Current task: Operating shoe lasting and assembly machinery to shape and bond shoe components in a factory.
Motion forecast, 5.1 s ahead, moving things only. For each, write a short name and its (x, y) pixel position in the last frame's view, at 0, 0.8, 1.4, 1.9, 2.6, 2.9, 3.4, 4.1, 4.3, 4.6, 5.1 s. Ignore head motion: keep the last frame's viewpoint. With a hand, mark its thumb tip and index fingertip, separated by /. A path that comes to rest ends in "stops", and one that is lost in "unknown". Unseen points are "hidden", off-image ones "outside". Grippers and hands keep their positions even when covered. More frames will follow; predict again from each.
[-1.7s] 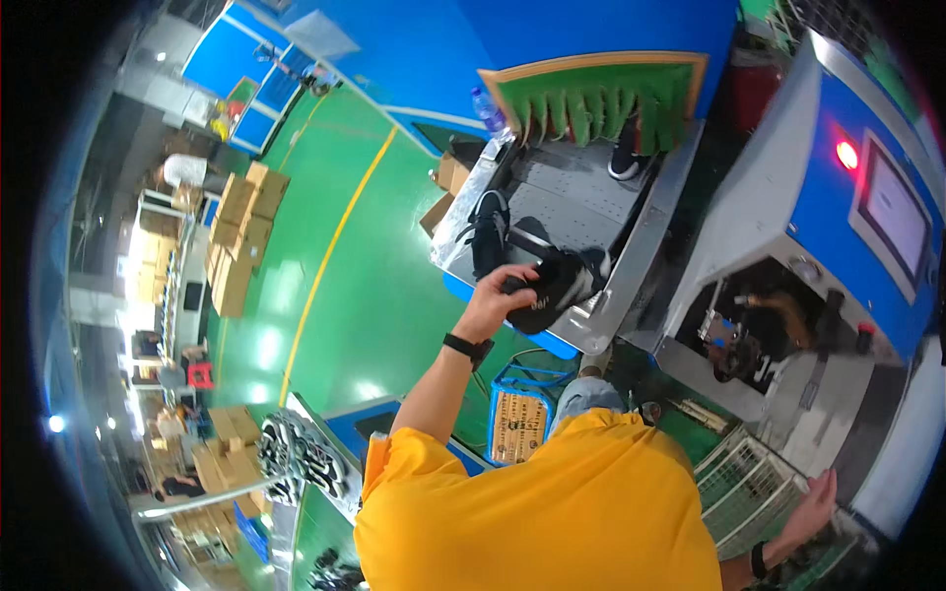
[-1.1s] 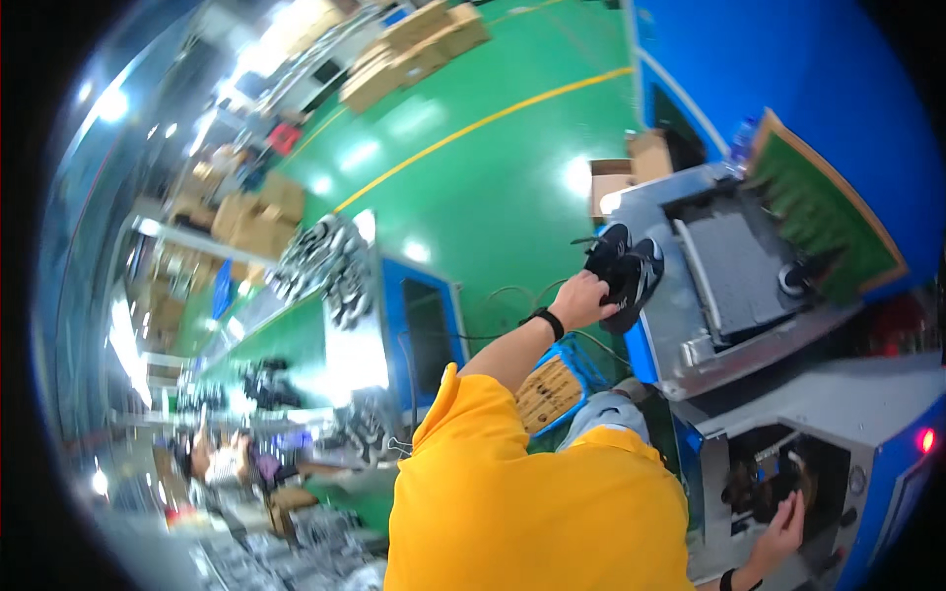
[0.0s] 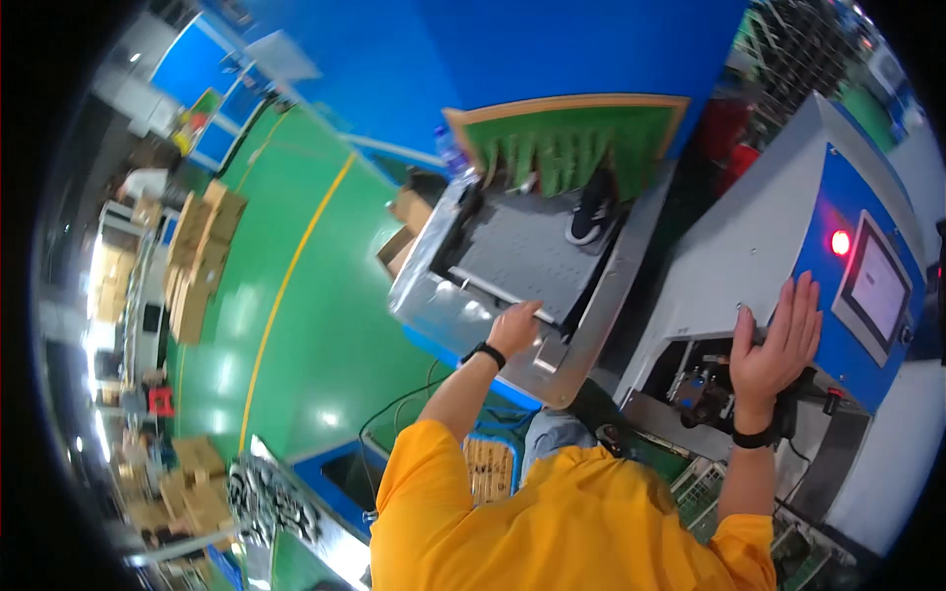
black sneaker with white logo: (591, 210) (593, 236) (740, 479) (763, 518) (738, 431) (726, 430) (750, 428) (654, 512) (660, 490) (679, 506) (702, 536)
dark green shoe last: hidden hidden hidden (706, 423) hidden hidden hidden (697, 393) (720, 436) outside outside
left hand: (539, 319)/(541, 301) (562, 266)/(565, 251) (662, 401)/(642, 392) (667, 439)/(674, 445) (687, 439)/(690, 433) (676, 432)/(683, 427) (668, 433)/(667, 440) (629, 451)/(632, 458) (635, 406)/(638, 422) (665, 427)/(654, 426) (672, 470)/(671, 460)
right hand: (754, 303)/(796, 275) (749, 331)/(783, 312) (686, 433)/(759, 361) (743, 484)/(735, 444) (725, 419)/(765, 379) (722, 402)/(766, 374) (705, 426)/(749, 408) (696, 445)/(705, 423) (708, 505)/(746, 482) unknown

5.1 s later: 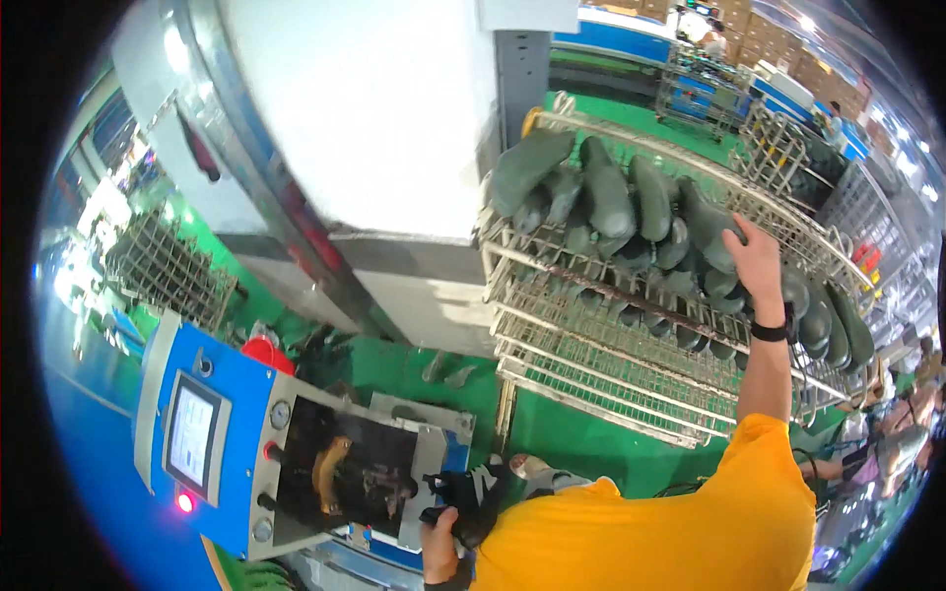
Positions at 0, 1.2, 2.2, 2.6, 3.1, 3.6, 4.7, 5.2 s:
black sneaker with white logo: (473, 498) outside outside outside stops
black sneaker with white logo: outside outside outside outside (319, 590) outside (343, 534) (350, 543)
left hand: (452, 509)/(451, 505) outside outside outside (359, 587)/(361, 581) outside/(408, 569) (430, 525)/(442, 523) (421, 522)/(434, 518)
right hand: (732, 231)/(741, 212) (294, 506)/(259, 475) (276, 514)/(251, 490) (287, 521)/(257, 498) (292, 529)/(261, 508) (369, 561)/(352, 556) (410, 480)/(362, 456) (389, 473)/(348, 443)

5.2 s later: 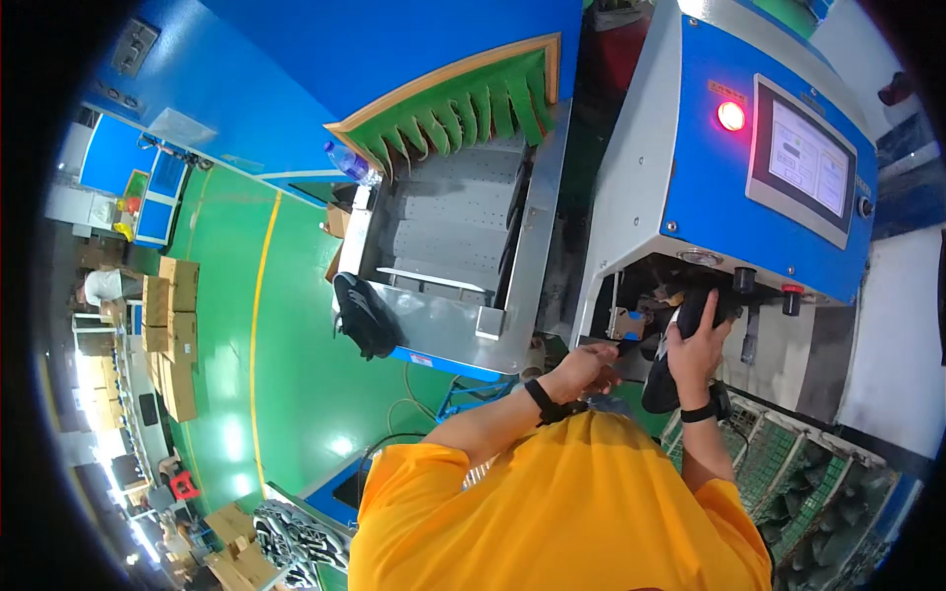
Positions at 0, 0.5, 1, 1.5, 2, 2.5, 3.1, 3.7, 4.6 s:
black sneaker with white logo: (365, 315) (365, 315) (365, 315) (365, 315) (365, 315) (365, 315) (344, 378) outside hidden
black sneaker with white logo: (677, 347) (671, 408) (641, 466) (681, 489) (716, 513) (425, 383) (329, 396) outside hidden
dark green shoe last: hidden (692, 333) (661, 342) outside (797, 589) hidden hidden hidden hidden
left hand: (618, 349)/(621, 360) (650, 370)/(646, 414) (595, 394)/(603, 404) (642, 388)/(656, 373) (675, 404)/(666, 407) (435, 362)/(433, 350) (388, 397)/(378, 400) (367, 580)/(369, 581) (504, 361)/(502, 356)
right hand: (682, 322)/(722, 285) (653, 431)/(684, 407) (654, 379)/(662, 355) outside outside (791, 473)/(796, 463) (649, 309)/(649, 294) (521, 408)/(514, 411) (601, 526)/(585, 487)

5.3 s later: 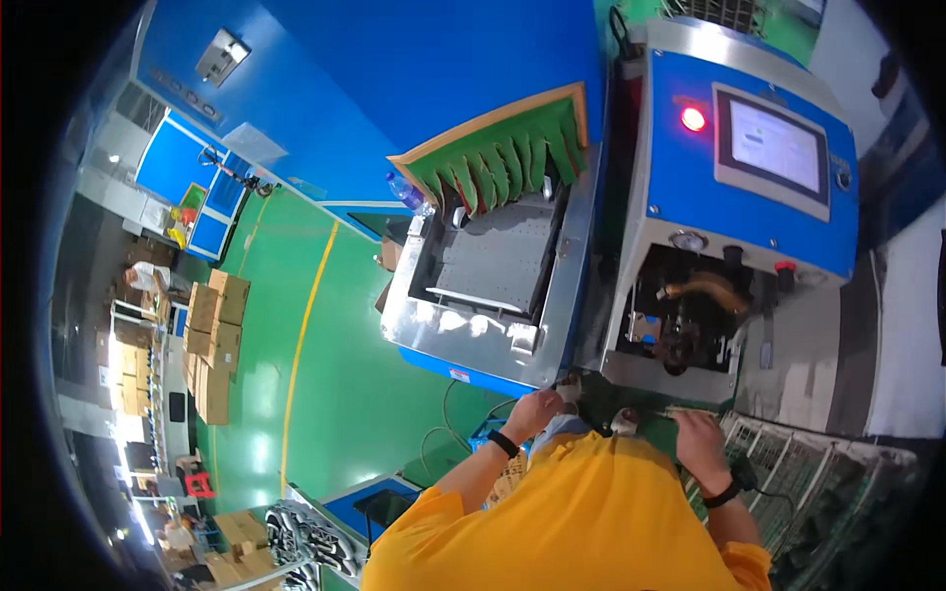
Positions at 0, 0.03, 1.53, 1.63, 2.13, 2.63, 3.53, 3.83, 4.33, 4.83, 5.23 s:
black sneaker with white logo: (548, 185) (548, 185) (524, 251) (512, 273) (625, 327) (713, 373) (722, 378) (713, 356) (705, 356) (656, 450) (621, 434)
left hand: (562, 397)/(562, 397) (560, 395)/(560, 395) (508, 278)/(519, 271) (498, 316)/(509, 299) (615, 396)/(594, 330) (682, 391)/(664, 390) (680, 399)/(679, 402) (678, 387)/(687, 388) (643, 393)/(649, 400) (665, 407)/(662, 448) (627, 423)/(621, 423)
right hand: (689, 419)/(684, 406) (696, 407)/(692, 393) (713, 193)/(717, 171) (709, 187)/(709, 161) (646, 370)/(672, 264) (703, 407)/(763, 341) (723, 365)/(754, 326) (699, 341)/(734, 295) (701, 344)/(747, 311) (657, 485)/(692, 439) (686, 394)/(693, 377)

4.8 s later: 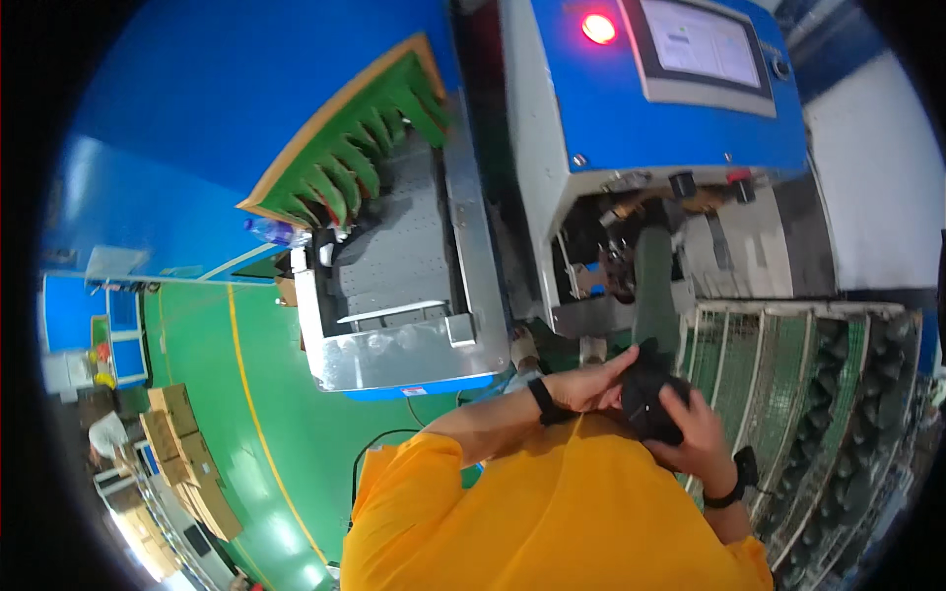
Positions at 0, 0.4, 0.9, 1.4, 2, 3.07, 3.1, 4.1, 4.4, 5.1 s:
black sneaker with white logo: (650, 396) (628, 410) (769, 455) (800, 481) (802, 496) (792, 467) (788, 462) (767, 436) (731, 421) (380, 385)
dark green shoe last: (655, 288) (645, 292) (738, 370) (750, 428) (772, 452) (762, 420) (763, 423) (733, 415) (745, 352) hidden
left hand: (637, 342)/(650, 382) (608, 379)/(598, 376) (641, 397)/(634, 385) (701, 424)/(705, 392) (751, 409)/(735, 392) (731, 382)/(718, 378) (725, 382)/(712, 374) (678, 402)/(662, 381) (631, 404)/(615, 391) (384, 388)/(375, 378)
right hand: (662, 422)/(680, 367) (654, 322)/(652, 299) (729, 407)/(745, 370) (727, 456)/(749, 446) (740, 481)/(767, 470) (737, 448)/(760, 433) (739, 453)/(760, 437) (728, 435)/(739, 424) (745, 351)/(748, 359) (747, 297)/(746, 285)

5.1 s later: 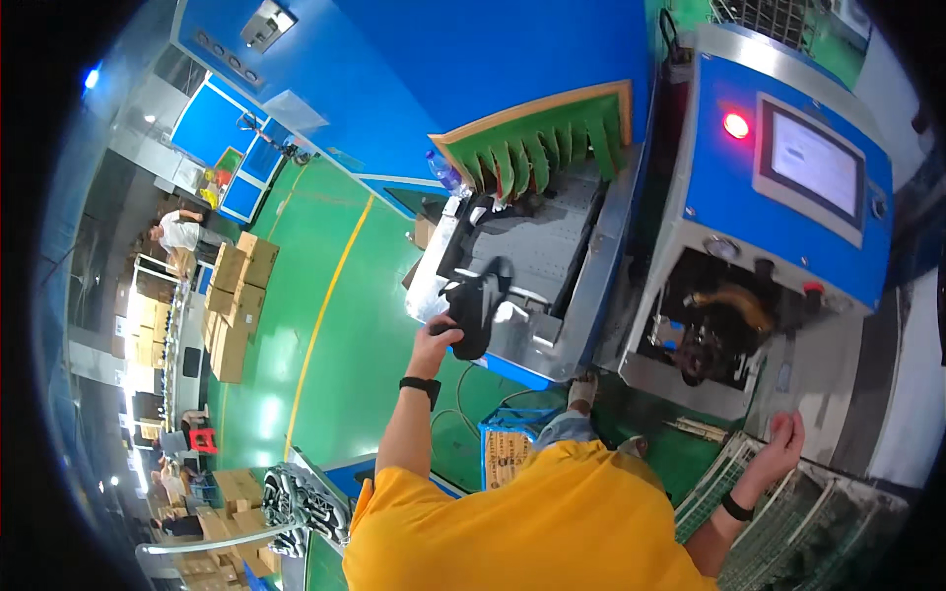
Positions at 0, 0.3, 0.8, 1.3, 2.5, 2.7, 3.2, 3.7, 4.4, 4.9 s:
black sneaker with white logo: (476, 310) (484, 302) (472, 278) stops
black sneaker with white logo: (479, 211) (479, 211) (534, 229) (557, 195) (764, 417) (765, 390) (731, 346) (733, 347) (722, 442) (777, 473)
dark green shoe last: hidden hidden hidden (589, 205) (733, 384) hidden hidden hidden (712, 378) (758, 490)
left hand: (463, 332)/(461, 322) (484, 351)/(471, 328) (542, 289)/(513, 268) (573, 313)/(591, 316) (691, 454)/(677, 471) (674, 412)/(675, 428) (675, 375)/(679, 389) (671, 379)/(676, 405) (657, 436)/(655, 451) (644, 390)/(644, 404)
right hand: (791, 421)/(796, 411) (792, 311)/(827, 277) (798, 347)/(846, 323) (709, 326)/(750, 286) (756, 431)/(765, 401) (745, 408)/(784, 365) (732, 351)/(758, 303) (731, 356)/(772, 321) (702, 424)/(713, 406) (734, 504)/(748, 509)

